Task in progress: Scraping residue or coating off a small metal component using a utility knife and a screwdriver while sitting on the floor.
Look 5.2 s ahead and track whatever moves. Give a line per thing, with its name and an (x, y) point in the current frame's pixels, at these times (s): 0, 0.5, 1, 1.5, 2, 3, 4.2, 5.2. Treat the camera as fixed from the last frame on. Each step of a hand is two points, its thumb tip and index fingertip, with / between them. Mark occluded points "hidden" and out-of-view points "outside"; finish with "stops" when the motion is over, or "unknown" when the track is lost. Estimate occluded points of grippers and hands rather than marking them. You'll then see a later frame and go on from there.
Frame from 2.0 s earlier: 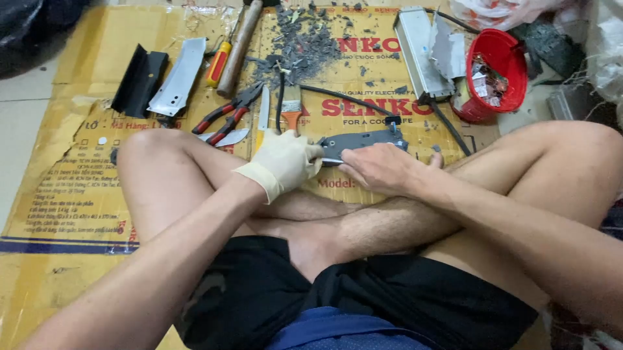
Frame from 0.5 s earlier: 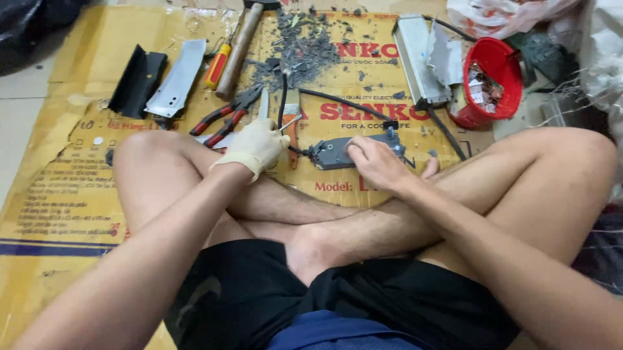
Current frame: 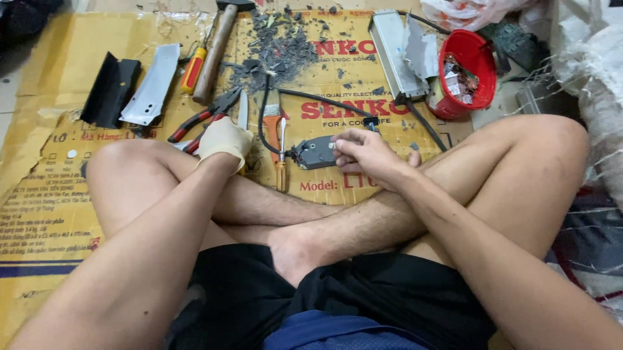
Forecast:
yellow utility knife: (242, 117) (260, 72) (320, 148) (323, 152) (240, 217) (320, 150) (222, 201) (225, 199)
left hand: (249, 134)/(235, 134) (265, 104)/(267, 97) (315, 150)/(318, 144) (322, 156)/(323, 154) (325, 153)/(320, 161) (312, 156)/(315, 159) (320, 160)/(325, 151) (324, 159)/(321, 166)
right hand: (339, 142)/(334, 139) (342, 130)/(339, 135) (344, 128)/(341, 138) (341, 132)/(341, 139) (337, 138)/(339, 143) (337, 142)/(336, 150) (336, 141)/(337, 145) (333, 147)/(334, 152)

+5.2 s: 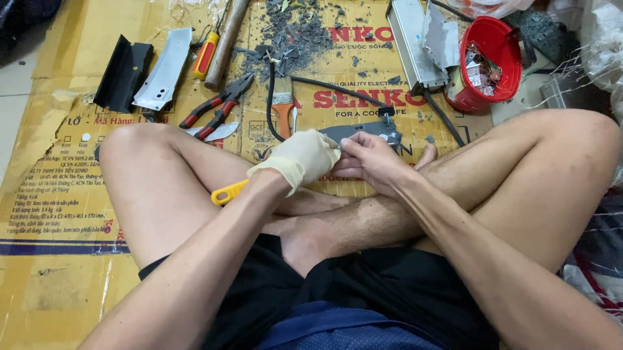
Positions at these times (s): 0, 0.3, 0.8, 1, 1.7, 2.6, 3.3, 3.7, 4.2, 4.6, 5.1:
yellow utility knife: (234, 191) (226, 192) (214, 195) (213, 195) (209, 193) (240, 200) (250, 188) (235, 194) (250, 192) (245, 197) (262, 184)
left hand: (334, 153)/(330, 159) (336, 144)/(334, 157) (330, 148)/(332, 164) (332, 150)/(335, 160) (325, 149)/(321, 161) (339, 164)/(337, 164) (331, 167)/(328, 169) (339, 162)/(331, 165) (341, 164)/(334, 162) (345, 162)/(333, 163) (346, 156)/(343, 134)

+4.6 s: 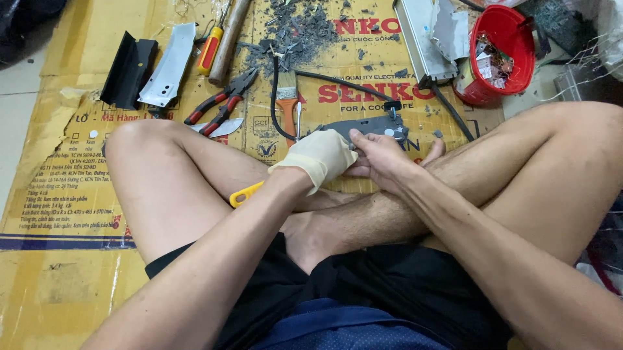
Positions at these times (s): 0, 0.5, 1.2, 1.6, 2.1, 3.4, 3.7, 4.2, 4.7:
yellow utility knife: (249, 192) (267, 181) (353, 143) (355, 132) (352, 128) (358, 124) (354, 125) (360, 130) (281, 193)
small metal component: (351, 146) (355, 144) (359, 142) (359, 130) (356, 123) (361, 122) (358, 124) (362, 129) hidden
left hand: (349, 158)/(338, 159) (351, 152)/(348, 130) (355, 149)/(350, 145) (352, 145)/(352, 139) (354, 127)/(346, 153) (353, 129)/(350, 155) (360, 130)/(344, 159) (353, 144)/(350, 150) (369, 142)/(359, 150)
right hand: (352, 127)/(353, 144) (354, 129)/(353, 144) (360, 127)/(359, 138) (363, 120)/(352, 125) (365, 117)/(350, 117) (368, 114)/(355, 117) (365, 115)/(353, 122) (371, 122)/(358, 129) (368, 122)/(357, 130)

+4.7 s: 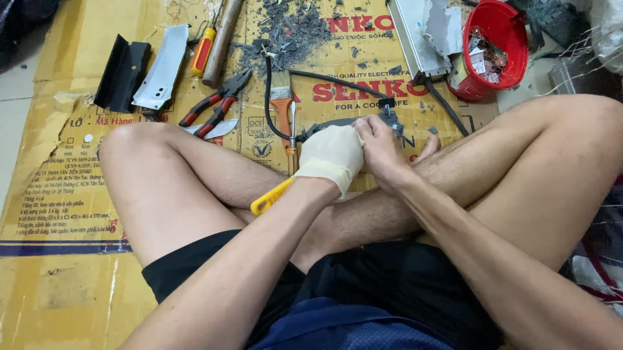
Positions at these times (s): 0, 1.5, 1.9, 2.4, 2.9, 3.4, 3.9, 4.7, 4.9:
yellow utility knife: (276, 193) (354, 125) (355, 125) (279, 192) (358, 125) (359, 126) (358, 124) (270, 197) (280, 190)
left hand: (363, 140)/(353, 148) (348, 149)/(347, 145) (351, 139)/(348, 150) (363, 138)/(354, 141) (346, 137)/(345, 145) (363, 135)/(354, 150) stops
right hand: (363, 119)/(352, 128) (365, 113)/(358, 122) (367, 114)/(360, 123) (361, 115)/(358, 127) (371, 110)/(363, 121) (368, 112)/(364, 125) stops

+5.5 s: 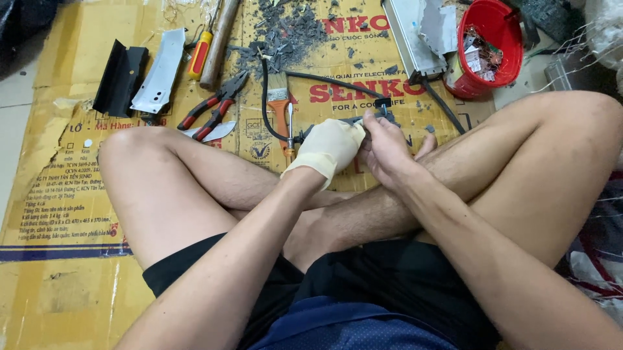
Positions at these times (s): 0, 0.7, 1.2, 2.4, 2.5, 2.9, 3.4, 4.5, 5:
yellow utility knife: (358, 123) (271, 194) (359, 124) (297, 185) (299, 186) (295, 186) (344, 121) (246, 186) (240, 188)
left hand: (355, 130)/(352, 147) (364, 138)/(356, 148) (365, 131)/(356, 152) (363, 137)/(362, 120) (363, 140)/(363, 126) (358, 146)/(359, 146) (351, 131)/(347, 132) (349, 134)/(351, 120) (349, 136)/(351, 127)
right hand: (372, 107)/(366, 121) (371, 111)/(368, 127) (373, 110)/(367, 122) (364, 118)/(365, 133) (364, 119)/(366, 134) (365, 119)/(363, 134) (368, 116)/(364, 131) (361, 111)/(370, 125) (354, 114)/(363, 126)

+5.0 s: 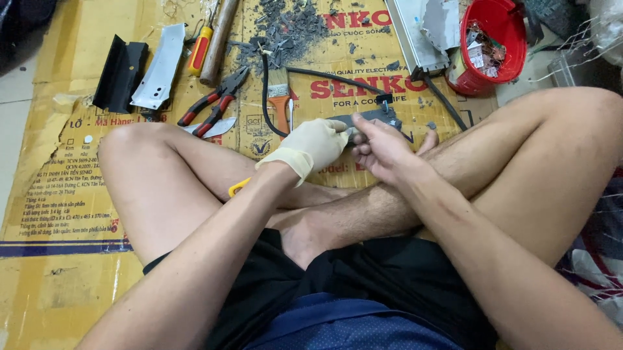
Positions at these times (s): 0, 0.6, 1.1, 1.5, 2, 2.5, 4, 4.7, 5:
yellow utility knife: (240, 186) (292, 111) (287, 123) (282, 134) stops
amber-handled flat screwdriver: (290, 121) (294, 116) (297, 113) (333, 138) (335, 140) (340, 146) (336, 144) (330, 142) (332, 152)
left hand: (349, 134)/(351, 125) (314, 136)/(295, 137) (300, 128)/(291, 123) (330, 141)/(329, 135) (330, 145)/(335, 135) (335, 154)/(340, 146) (328, 159)/(336, 147) (329, 148)/(328, 142) (330, 157)/(332, 150)
right hand: (355, 113)/(363, 125) (349, 131)/(348, 128) (355, 120)/(352, 118) (357, 127)/(356, 122) (358, 119)/(359, 119) (359, 131)/(355, 127) (349, 131)/(346, 132) (351, 137)/(347, 134) (419, 84)/(413, 90)

